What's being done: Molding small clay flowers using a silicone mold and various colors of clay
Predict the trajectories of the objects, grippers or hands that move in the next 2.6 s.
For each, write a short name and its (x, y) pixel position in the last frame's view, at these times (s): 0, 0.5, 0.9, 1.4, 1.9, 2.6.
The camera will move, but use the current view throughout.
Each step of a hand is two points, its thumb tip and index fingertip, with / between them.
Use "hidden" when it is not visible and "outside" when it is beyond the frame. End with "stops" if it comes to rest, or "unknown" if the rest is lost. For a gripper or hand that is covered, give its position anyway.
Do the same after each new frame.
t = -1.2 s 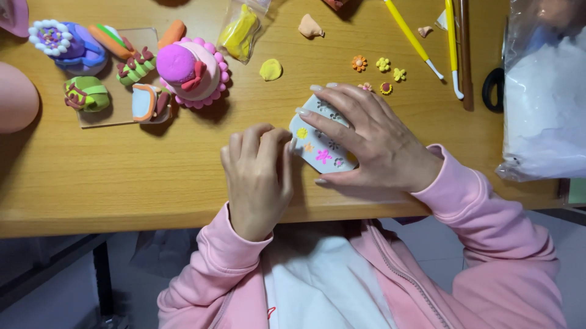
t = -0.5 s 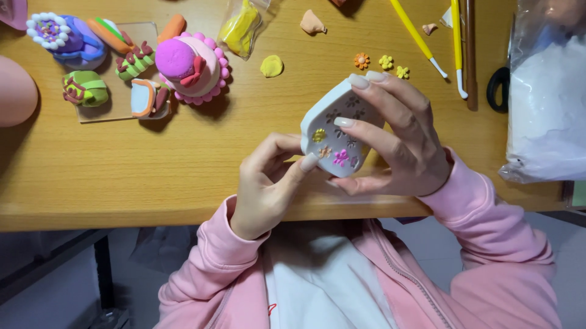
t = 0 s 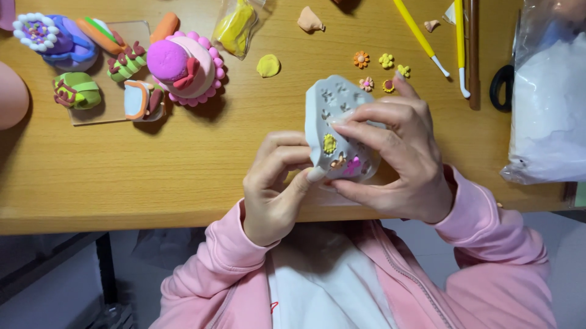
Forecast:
white silicone flower mold: (343, 128) (354, 136) (356, 138) (363, 135) (369, 133) (353, 130)
small peach clay flower: (339, 162) (347, 167) hidden hidden hidden (342, 184)
left hand: (316, 170)/(319, 158) (333, 173)/(325, 158) (356, 178)/(353, 174) (349, 175)/(337, 182) (343, 177)/(348, 174) (335, 182)/(337, 177)
right hand: (324, 176)/(339, 125) (330, 164)/(342, 134) (343, 175)/(344, 138) (345, 182)/(348, 139) (338, 180)/(349, 140) (335, 173)/(340, 132)

